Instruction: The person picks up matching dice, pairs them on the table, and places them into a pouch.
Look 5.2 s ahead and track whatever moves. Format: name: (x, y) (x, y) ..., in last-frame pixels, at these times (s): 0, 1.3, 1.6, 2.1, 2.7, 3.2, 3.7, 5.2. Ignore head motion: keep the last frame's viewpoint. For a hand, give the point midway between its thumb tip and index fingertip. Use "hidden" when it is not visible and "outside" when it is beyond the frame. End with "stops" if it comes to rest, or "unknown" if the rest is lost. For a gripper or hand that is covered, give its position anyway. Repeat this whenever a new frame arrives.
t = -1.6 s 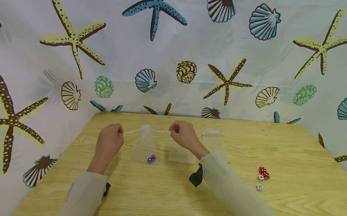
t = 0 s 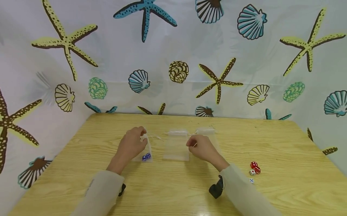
sheer drawstring pouch with blue dice: (145, 148) (137, 144) stops
white die with blue pips on top: (252, 181) (252, 181) (252, 181) (251, 183) (247, 181) (222, 176) (200, 176) (190, 180)
left hand: (141, 133) (162, 148) stops
right hand: (178, 143) (227, 162) (233, 169) (234, 177) (229, 176) (207, 171) (188, 170) (192, 171)

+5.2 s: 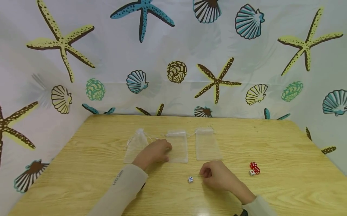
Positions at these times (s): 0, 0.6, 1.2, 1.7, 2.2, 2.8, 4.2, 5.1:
white die with red pip on top: (252, 173) (251, 172) (250, 172) (250, 171) (250, 173) (249, 175) (202, 172) (197, 178)
right hand: (192, 171) (223, 168) (234, 169) (233, 167) (233, 167) (232, 170) (191, 168) (188, 171)

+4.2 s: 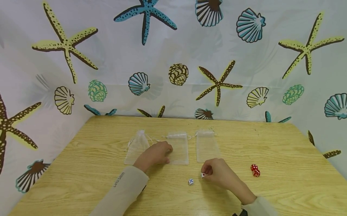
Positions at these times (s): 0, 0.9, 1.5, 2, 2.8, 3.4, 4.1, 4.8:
sheer white drawstring pouch: (178, 149) (178, 149) (177, 154) (179, 148) (190, 147) (201, 151) (201, 150) (197, 150)
white die with red pip on top: (203, 175) (198, 180) stops
left hand: (163, 151) (161, 153) (158, 150) (164, 144) (173, 146) (181, 147) (178, 136) (179, 140)
right hand: (192, 170) (189, 173) (192, 160) (193, 151) (188, 141) (195, 138) (197, 136) (193, 136)

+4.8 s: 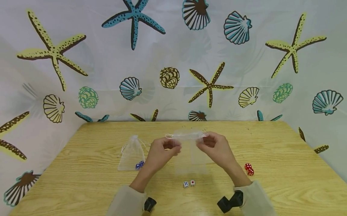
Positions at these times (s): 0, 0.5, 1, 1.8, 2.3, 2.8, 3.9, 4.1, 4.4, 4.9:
left hand: (171, 143) (171, 143) (172, 144) (177, 138) (177, 143) (176, 144) (172, 143) stops
right hand: (186, 138) (188, 135) (187, 138) (183, 142) (178, 144) (180, 145) (182, 156) (182, 161) (181, 167) (182, 175)

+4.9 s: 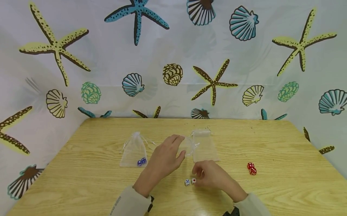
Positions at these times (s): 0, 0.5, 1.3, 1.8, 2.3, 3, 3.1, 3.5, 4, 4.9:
white die with red pip on top: (194, 181) (194, 181) (196, 176) (199, 165) (196, 156) (195, 153) (195, 153) hidden hidden hidden
left hand: (175, 141) (175, 141) (176, 142) (176, 142) (176, 143) (180, 145) (180, 145) (180, 144) (175, 141) (170, 139)
right hand: (184, 173) (184, 175) (185, 170) (188, 161) (185, 152) (184, 149) (184, 149) (184, 150) (183, 153) (175, 168)

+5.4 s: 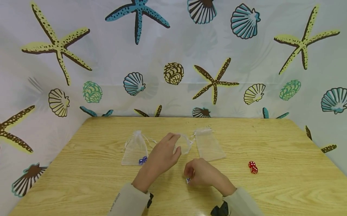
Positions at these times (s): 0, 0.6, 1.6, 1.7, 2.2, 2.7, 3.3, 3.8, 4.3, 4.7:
sheer white drawstring pouch: (184, 145) (185, 145) (192, 149) (192, 150) (193, 151) (192, 148) (189, 149) stops
white die with blue pips on top: (188, 180) (190, 175) (200, 149) (198, 149) (193, 159) (191, 153) (190, 152) (192, 154) (193, 154) (193, 156)
left hand: (171, 137) (171, 138) (179, 142) (179, 143) (180, 143) (178, 142) (177, 141) (175, 140) (172, 140) (168, 137)
right hand: (178, 173) (180, 169) (188, 146) (187, 146) (184, 148) (186, 144) (185, 147) (187, 143) (191, 140) (192, 139)

